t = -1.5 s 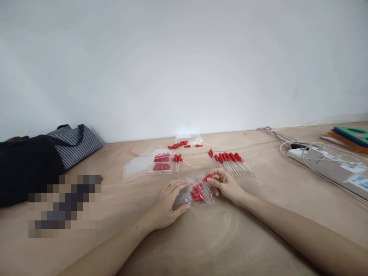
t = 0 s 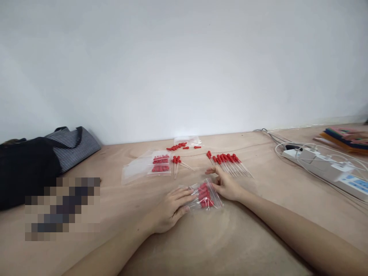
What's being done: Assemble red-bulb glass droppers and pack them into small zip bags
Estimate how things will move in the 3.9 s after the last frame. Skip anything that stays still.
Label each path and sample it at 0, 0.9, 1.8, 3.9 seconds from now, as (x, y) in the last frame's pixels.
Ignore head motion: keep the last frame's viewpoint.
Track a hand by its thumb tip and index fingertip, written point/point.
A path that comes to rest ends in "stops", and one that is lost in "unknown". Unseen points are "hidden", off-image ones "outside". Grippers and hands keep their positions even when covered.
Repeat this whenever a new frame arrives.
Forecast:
clear zip bag of droppers: (202, 196) (199, 187) (195, 183) (193, 182)
left hand: (188, 208)/(198, 197) (195, 209)/(199, 200) (183, 199)/(188, 198) unknown
right hand: (210, 184)/(205, 175) (212, 202)/(210, 193) (208, 193)/(206, 194) (202, 196)/(205, 199)

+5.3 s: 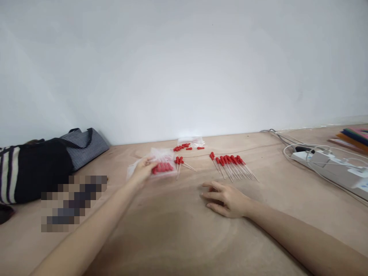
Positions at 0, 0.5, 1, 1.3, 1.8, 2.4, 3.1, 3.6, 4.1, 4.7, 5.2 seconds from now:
clear zip bag of droppers: (162, 163) (146, 162) stops
stack of empty zip bags: (133, 168) (141, 162) (145, 158) (136, 160) (153, 186) (150, 181) (145, 185) stops
red-bulb glass dropper: (179, 166) (179, 166) (179, 166) (179, 166) (179, 166) (179, 166) (179, 166) (179, 166) (207, 168) (217, 181) (216, 178)
right hand: (211, 207)/(202, 198) (211, 206)/(203, 200) (210, 205)/(203, 200) (211, 206)/(204, 200) (210, 206)/(203, 201) (210, 205)/(204, 202) (201, 169)/(200, 169) (184, 170)/(185, 166) (206, 172)/(203, 166) (217, 175)/(223, 169) (216, 174)/(223, 169)

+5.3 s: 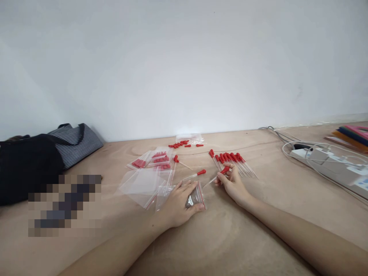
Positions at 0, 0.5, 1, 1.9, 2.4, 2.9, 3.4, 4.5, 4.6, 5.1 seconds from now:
red-bulb glass dropper: (217, 176) (220, 176) (217, 179) (199, 200) (196, 202) stops
red-bulb glass dropper: (194, 176) (194, 176) (194, 176) (194, 176) (194, 176) (194, 176) (193, 171) (201, 191) (197, 195) (193, 197)
left hand: (204, 207)/(200, 183) (200, 199)/(202, 187) (199, 200)/(202, 187) (204, 200)/(204, 190) (193, 212)/(200, 197) (194, 208)/(199, 196) (181, 215)/(190, 199) (180, 215)/(187, 192) stops
right hand: (217, 172)/(224, 166) (219, 171)/(226, 165) (216, 174)/(223, 168) (205, 200)/(205, 194) (205, 203)/(208, 196) (209, 185)/(211, 181) (199, 170)/(198, 170) (209, 188)/(208, 187) (205, 189)/(204, 188) (207, 172)/(205, 172)

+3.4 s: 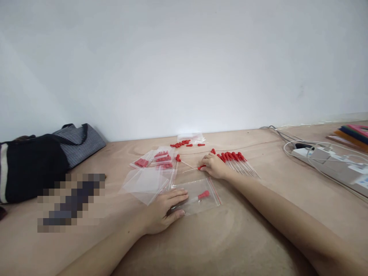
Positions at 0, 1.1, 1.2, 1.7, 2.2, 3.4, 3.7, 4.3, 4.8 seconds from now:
red-bulb glass dropper: (195, 170) (203, 190) (199, 193) (196, 196) stops
red-bulb glass dropper: (185, 163) (185, 163) (185, 163) (185, 163) (185, 162) (199, 167) stops
red-bulb glass dropper: hidden hidden hidden hidden hidden (238, 163) (231, 173) (217, 173) (229, 170)
left hand: (184, 212)/(193, 198) (183, 212)/(189, 191) stops
right hand: (201, 169)/(200, 169) (212, 186)/(210, 186) (207, 187)/(206, 187) (209, 171)/(206, 171) (187, 165)/(188, 164) (230, 171)/(233, 152) (229, 169)/(234, 159) (221, 170)/(220, 169) (234, 164)/(233, 162)

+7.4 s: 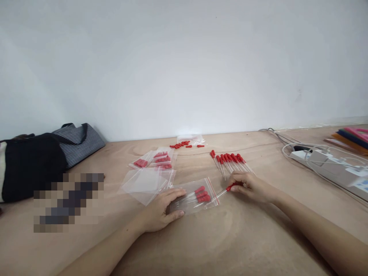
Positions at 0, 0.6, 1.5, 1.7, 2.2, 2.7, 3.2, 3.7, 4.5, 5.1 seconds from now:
red-bulb glass dropper: (224, 192) (206, 200) (201, 203) (197, 205) (197, 205) (197, 205) (197, 205) (197, 205) (197, 205) hidden
red-bulb glass dropper: hidden hidden hidden hidden hidden (230, 163) (229, 154) (226, 171) (201, 185) (193, 188)
right hand: (231, 189)/(230, 192) (216, 199)/(216, 195) (211, 204)/(211, 204) (211, 204)/(209, 205) (212, 192)/(215, 190) (227, 162)/(226, 163) (226, 159)/(227, 155) (221, 171)/(230, 160) (209, 181)/(211, 180) (202, 186)/(200, 183)

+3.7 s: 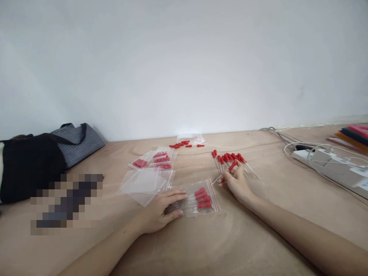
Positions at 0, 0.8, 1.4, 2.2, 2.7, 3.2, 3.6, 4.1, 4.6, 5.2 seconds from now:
clear zip bag with red strip: (195, 199) (196, 199) (198, 199) (198, 188) (193, 179) stops
red-bulb glass dropper: (226, 172) (201, 185) (193, 189) hidden hidden hidden hidden hidden hidden hidden
left hand: (182, 212)/(189, 199) (181, 214)/(190, 198) (180, 213)/(191, 200) (196, 200)/(197, 191) (186, 192)/(190, 189) (184, 194)/(185, 199) (182, 191)/(187, 189) (183, 188)/(183, 191) (183, 187)/(186, 188) (187, 187)/(191, 188)
right hand: (221, 171)/(231, 160) (209, 182)/(211, 180) (202, 187)/(200, 183) (219, 193)/(218, 192) (208, 199)/(207, 189) (194, 189)/(195, 190) (207, 195)/(204, 187) (207, 184)/(208, 186) (206, 185)/(209, 187) (205, 186)/(203, 186)

